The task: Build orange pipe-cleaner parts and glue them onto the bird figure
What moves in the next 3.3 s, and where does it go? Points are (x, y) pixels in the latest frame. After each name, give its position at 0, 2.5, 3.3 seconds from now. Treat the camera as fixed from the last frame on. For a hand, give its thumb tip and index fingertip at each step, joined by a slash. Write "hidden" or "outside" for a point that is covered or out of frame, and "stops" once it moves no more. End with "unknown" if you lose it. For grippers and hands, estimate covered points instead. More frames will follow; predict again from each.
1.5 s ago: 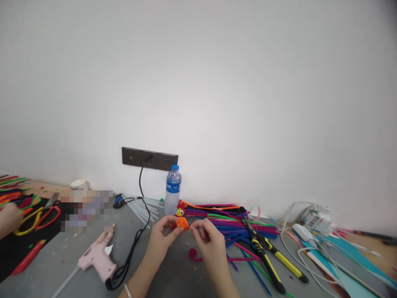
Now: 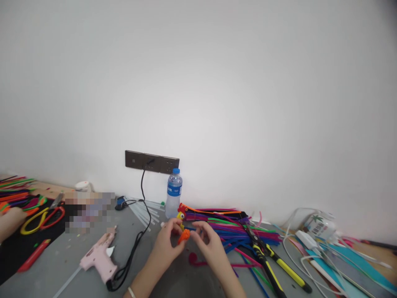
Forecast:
orange pipe-cleaner piece: (185, 236) (184, 246) (183, 241)
yellow and black shears: (268, 257) (308, 255) (257, 235)
left hand: (183, 238)/(183, 225) (180, 238)/(187, 242) (178, 247)/(185, 232)
right hand: (192, 231)/(193, 227) (297, 237)/(313, 239) (251, 221)/(257, 214)

